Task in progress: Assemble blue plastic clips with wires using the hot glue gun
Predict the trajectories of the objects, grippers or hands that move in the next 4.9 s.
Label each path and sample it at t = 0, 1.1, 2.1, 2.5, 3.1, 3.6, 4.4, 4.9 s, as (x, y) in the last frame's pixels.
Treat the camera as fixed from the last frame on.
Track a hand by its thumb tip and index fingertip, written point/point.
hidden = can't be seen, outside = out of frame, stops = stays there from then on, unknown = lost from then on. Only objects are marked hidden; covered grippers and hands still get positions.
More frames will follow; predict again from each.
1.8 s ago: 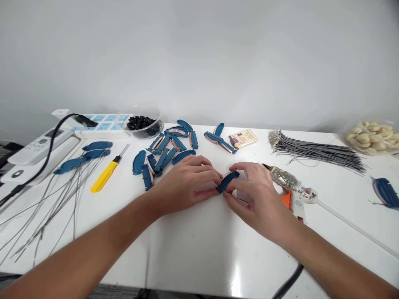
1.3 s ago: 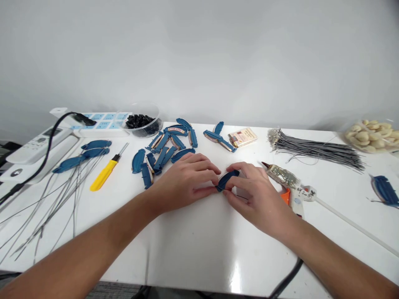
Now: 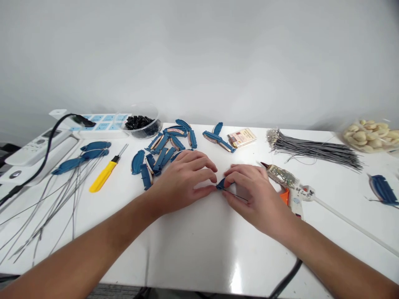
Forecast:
blue plastic clip with attached wire: (223, 183) (231, 176) (226, 182) (219, 172) stops
left hand: (215, 184)/(214, 184) (227, 197)/(224, 179) (229, 190)/(225, 197) (223, 179)/(220, 184) (226, 182)/(223, 185) (228, 183)/(224, 185) (226, 181)/(224, 185) (224, 182)/(223, 184)
right hand: (230, 192)/(226, 190) (246, 176)/(237, 176) (244, 190)/(237, 183) (228, 201)/(227, 201) (230, 199)/(230, 202) (231, 197)/(230, 202) (233, 194)/(227, 198) (232, 195)/(226, 198)

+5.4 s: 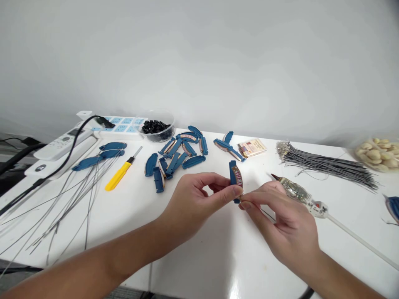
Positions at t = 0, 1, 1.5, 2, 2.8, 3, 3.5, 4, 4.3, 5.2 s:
blue plastic clip with attached wire: (236, 180) (244, 188) (246, 192) (245, 196) (243, 187) (244, 187) (246, 188) (246, 187) (247, 189) (243, 185)
left hand: (240, 194)/(239, 193) (239, 191)/(241, 195) (243, 195)/(241, 198) (242, 200)/(242, 205) (242, 192)/(245, 192) (243, 193)/(245, 193) (245, 194)/(248, 193) (243, 193)/(251, 187) (246, 197)/(257, 193) (246, 193)/(258, 191)
right hand: (246, 204)/(241, 205) (246, 203)/(251, 217) (250, 208)/(255, 220) (251, 211)/(256, 221) (252, 208)/(247, 211) (251, 210)/(246, 211) (253, 207)/(254, 219) (254, 206)/(250, 215) (253, 206)/(254, 216) (249, 202)/(250, 197)

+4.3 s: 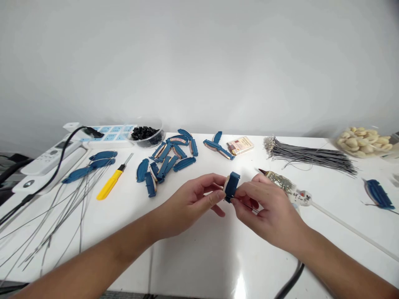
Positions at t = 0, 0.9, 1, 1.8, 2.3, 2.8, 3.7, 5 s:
blue plastic clip with attached wire: (231, 186) (227, 183) (229, 184) (231, 188) (226, 181) stops
left hand: (228, 193)/(240, 188) (228, 189)/(240, 187) (228, 191)/(240, 189) (229, 195)/(241, 188) (227, 189)/(235, 183) (227, 191)/(238, 185) (229, 190)/(231, 189) (229, 189)/(231, 187)
right hand: (239, 202)/(240, 211) (235, 198)/(235, 194) (232, 201)/(234, 195) (233, 201)/(234, 200) (240, 197)/(238, 202) (239, 198)/(235, 205) (234, 198)/(238, 202) (234, 200)/(239, 202)

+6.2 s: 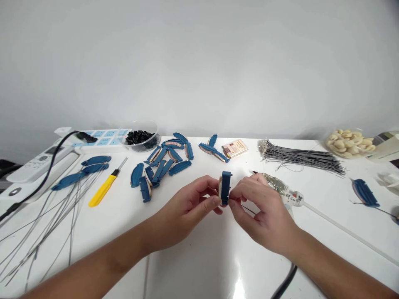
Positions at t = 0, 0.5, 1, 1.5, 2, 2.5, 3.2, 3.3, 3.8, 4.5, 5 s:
blue plastic clip with attached wire: (225, 188) (227, 188) (228, 188) (229, 188) (227, 188) (229, 189) (204, 176) (206, 179) (208, 208) (204, 212) (204, 212)
thin gray wire: hidden hidden hidden hidden hidden hidden hidden hidden hidden (311, 149) (308, 175)
left hand: (223, 199)/(233, 200) (222, 199)/(230, 201) (223, 199)/(229, 197) (223, 199)/(231, 195) (223, 199)/(230, 195) (224, 200)/(228, 198) (201, 179)/(208, 184) (202, 178)/(208, 185) (215, 187)/(210, 197) (214, 187)/(211, 183) (218, 195)/(220, 190)
right hand: (234, 202)/(234, 210) (233, 201)/(232, 211) (233, 201)/(227, 209) (233, 200)/(231, 209) (227, 206)/(233, 205) (225, 206)/(234, 208) (278, 176)/(290, 196) (279, 194)/(300, 217) (285, 163)/(281, 162) (287, 137)/(282, 137) (260, 185)/(247, 187)

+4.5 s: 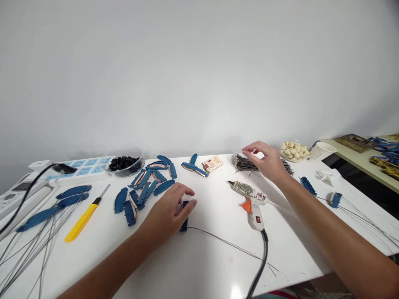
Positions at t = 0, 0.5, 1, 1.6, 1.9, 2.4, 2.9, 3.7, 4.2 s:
thin gray wire: (262, 159) (259, 178) (256, 207) (242, 206) (241, 207) (240, 211) stops
left hand: (195, 200)/(193, 197) (197, 204)/(199, 200) (203, 210)/(200, 210) (200, 213)/(199, 214) (199, 213)/(201, 213) (199, 217)/(203, 217) stops
right hand: (245, 152)/(243, 153) (224, 189)/(213, 192) (210, 203)/(203, 205) (209, 208)/(204, 211) (209, 209)/(205, 211) (211, 214)/(208, 216) (213, 216)/(210, 217) stops

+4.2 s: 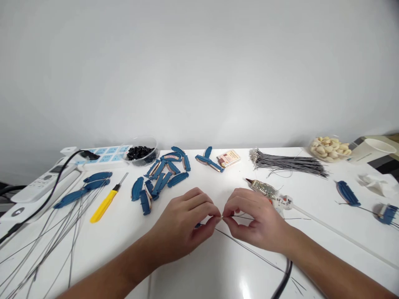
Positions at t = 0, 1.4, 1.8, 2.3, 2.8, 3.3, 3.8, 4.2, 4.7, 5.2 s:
thin gray wire: (265, 218) (269, 222) (267, 223) (269, 219) (265, 204) (262, 210) (267, 168) (261, 158) (237, 199) (224, 192)
left hand: (216, 218)/(220, 221) (224, 222)/(222, 228) (221, 223)/(219, 229) (220, 217)/(218, 221) (206, 189)/(200, 186) (208, 193)/(206, 189) (200, 193)/(202, 183) (200, 199)/(201, 194) (208, 200)/(195, 200) (212, 209)/(191, 219)
right hand: (231, 218)/(228, 222) (230, 215)/(229, 223) (231, 219)/(227, 223) (230, 205)/(226, 211) (280, 178)/(281, 192) (289, 226)/(302, 242) (268, 170)/(262, 171) (259, 160)/(250, 159) (229, 198)/(224, 202) (229, 205)/(225, 211)

